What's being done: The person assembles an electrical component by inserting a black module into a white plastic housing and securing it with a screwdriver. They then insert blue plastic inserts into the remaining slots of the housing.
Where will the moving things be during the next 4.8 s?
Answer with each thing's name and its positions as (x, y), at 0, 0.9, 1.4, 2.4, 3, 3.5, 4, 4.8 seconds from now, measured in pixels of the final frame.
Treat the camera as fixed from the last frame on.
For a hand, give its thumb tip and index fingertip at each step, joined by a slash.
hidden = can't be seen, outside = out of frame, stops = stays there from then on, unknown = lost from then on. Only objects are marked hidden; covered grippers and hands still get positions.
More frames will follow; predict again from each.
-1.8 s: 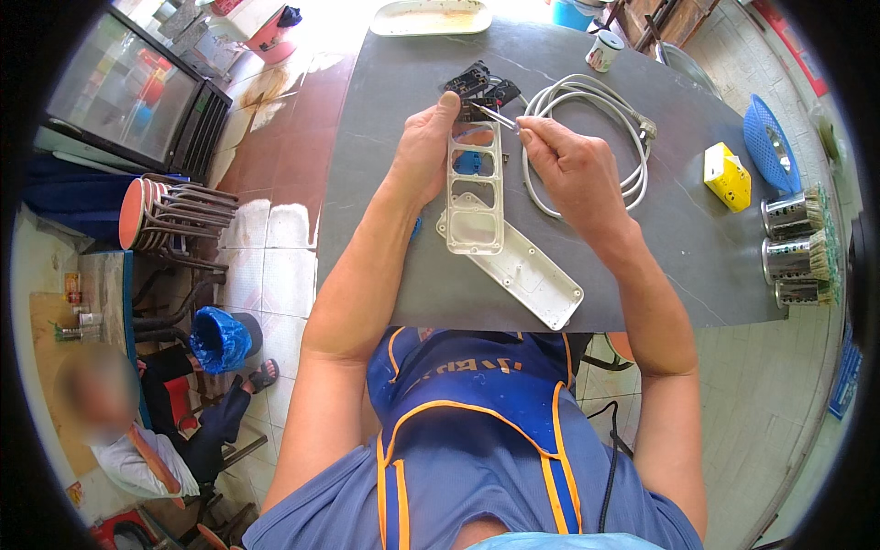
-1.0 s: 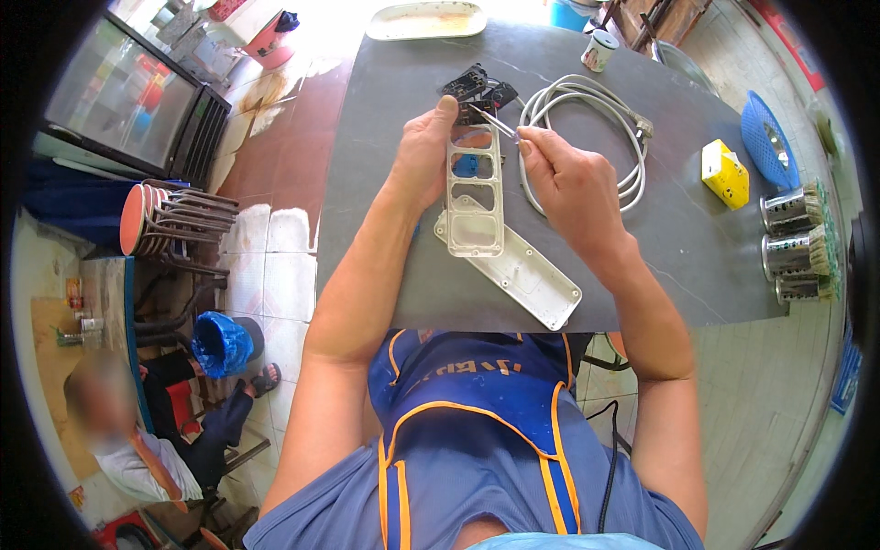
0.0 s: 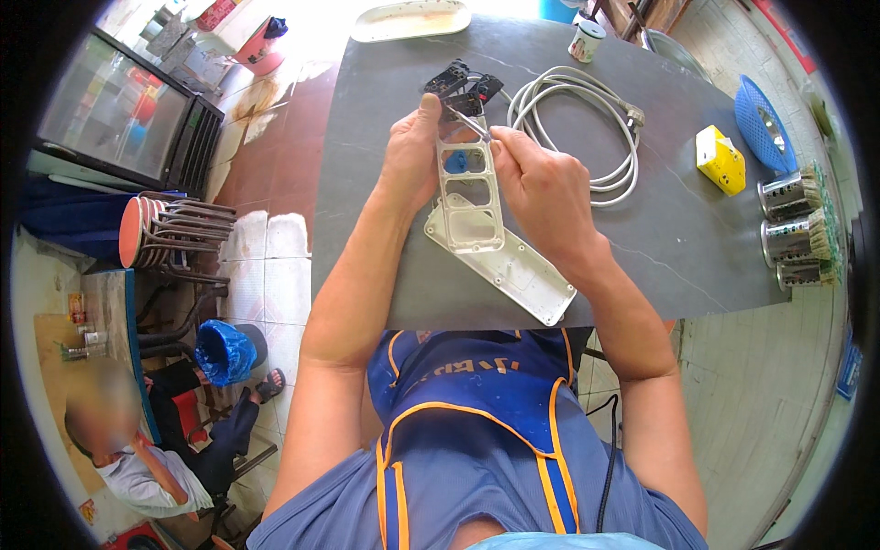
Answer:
left hand: (429, 97)/(463, 103) (429, 95)/(465, 103) (431, 96)/(464, 100) (453, 107)/(468, 104) stops
right hand: (498, 148)/(495, 139) (502, 147)/(500, 142) (500, 143)/(498, 140) (509, 141)/(507, 131) (506, 141)/(500, 137) (504, 142)/(497, 138) (497, 149)/(495, 144) (481, 160)/(489, 143)

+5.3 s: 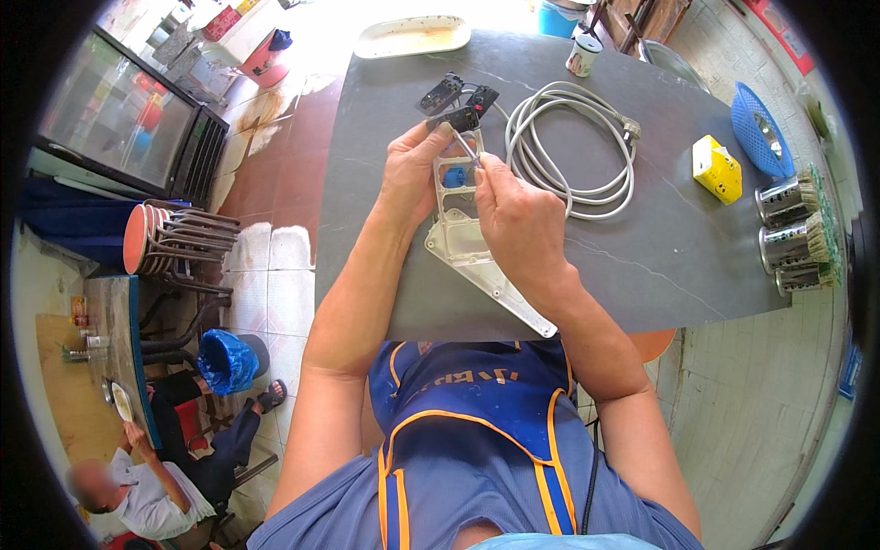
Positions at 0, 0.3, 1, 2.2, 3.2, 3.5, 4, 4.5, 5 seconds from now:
slim clear-handled screwdriver: (476, 159) (476, 160) (480, 157) (474, 159) (475, 159) (487, 161) (489, 156) (488, 152) (499, 151)
right hand: (479, 177)/(486, 161) (478, 177)/(486, 161) (486, 172)/(489, 157) (476, 177)/(484, 159) (479, 176)/(485, 158) (493, 177)/(497, 160) (498, 169)/(500, 154) (500, 168)/(499, 150) (514, 165)/(507, 148)

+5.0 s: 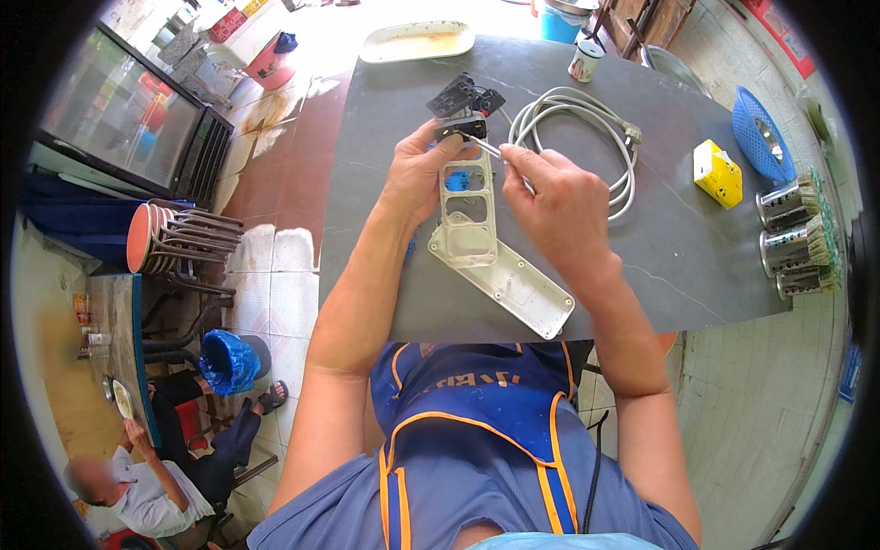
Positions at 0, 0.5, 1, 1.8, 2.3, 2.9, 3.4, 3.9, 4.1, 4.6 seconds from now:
left hand: (458, 136)/(467, 122) (467, 137)/(474, 122) (469, 139)/(477, 122) (461, 135)/(471, 129) (460, 134)/(470, 128) (461, 135)/(468, 127) (460, 132)/(470, 129) (456, 132)/(468, 129) (457, 132)/(468, 129) (443, 121)/(464, 123)
right hand: (515, 170)/(509, 152) (524, 155)/(516, 143) (529, 154)/(519, 140) (522, 163)/(514, 146) (517, 167)/(510, 151) (520, 161)/(512, 151) (523, 164)/(513, 146) (510, 171)/(506, 150) (510, 170)/(505, 151) (510, 154)/(503, 141)

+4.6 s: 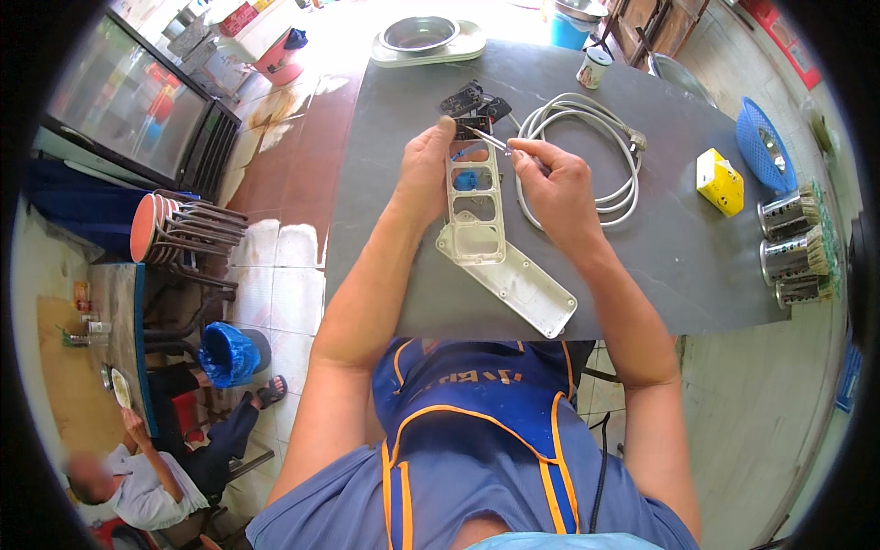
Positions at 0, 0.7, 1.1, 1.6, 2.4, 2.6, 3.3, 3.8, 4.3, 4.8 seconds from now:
slim clear-handled screwdriver: (509, 150) (511, 160) (504, 160) (502, 158) (505, 160) (513, 156) (514, 111) (484, 104) stops
left hand: (454, 122)/(474, 124) (434, 116)/(464, 118) stops
right hand: (518, 156)/(512, 144) (526, 171)/(519, 157) (516, 168)/(509, 154) (513, 167)/(509, 152) (516, 168)/(511, 158) (524, 165)/(518, 154) (521, 126)/(524, 127) (482, 121)/(495, 120) stops

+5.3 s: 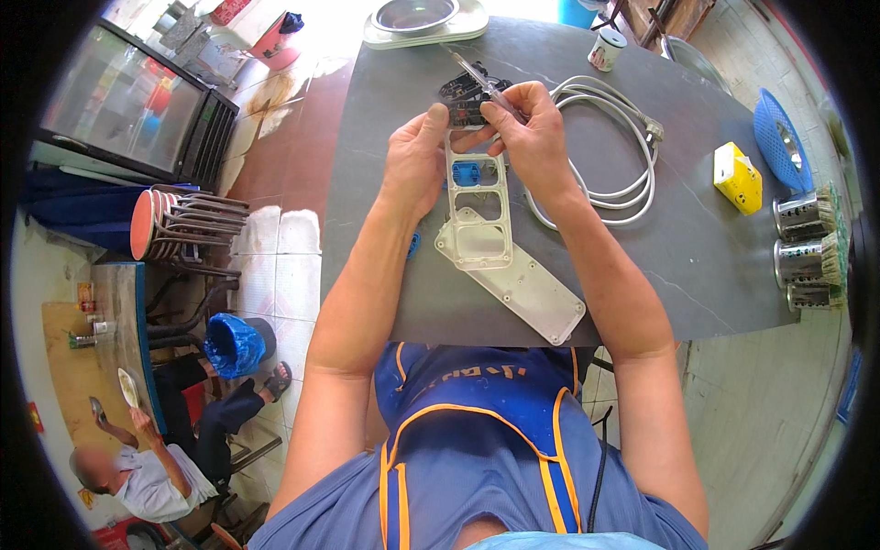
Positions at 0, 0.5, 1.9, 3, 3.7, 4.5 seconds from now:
slim clear-handled screwdriver: (491, 91) (489, 91) (514, 161) (498, 159) (547, 103) (510, 107)
right hand: (483, 105)/(498, 104) (483, 107)/(499, 106) (520, 175)/(512, 144) (502, 177)/(501, 154) (530, 130)/(535, 118) (491, 119)/(490, 122)

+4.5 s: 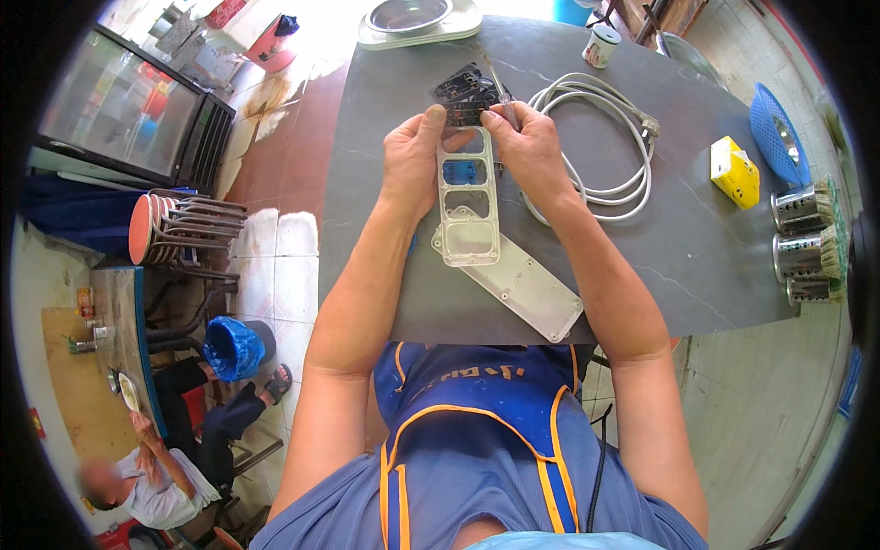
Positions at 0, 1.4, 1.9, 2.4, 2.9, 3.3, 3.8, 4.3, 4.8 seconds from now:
slim clear-handled screwdriver: (506, 104) (506, 158) (496, 157) (521, 144) (501, 99) (500, 102) (493, 113) (486, 124) (513, 115)
left hand: (437, 108)/(457, 114) (449, 116)/(461, 116) (449, 113)/(461, 118) (448, 113)/(462, 118) (444, 115)/(458, 119) (438, 109)/(456, 113) (427, 108)/(445, 101) stops
right hand: (486, 117)/(486, 120) (515, 171)/(502, 151) (503, 168)/(498, 154) (529, 160)/(521, 148) (484, 112)/(479, 103) (482, 119)/(480, 111) (486, 126)/(484, 109) (488, 137)/(485, 120) (491, 127)/(492, 124)

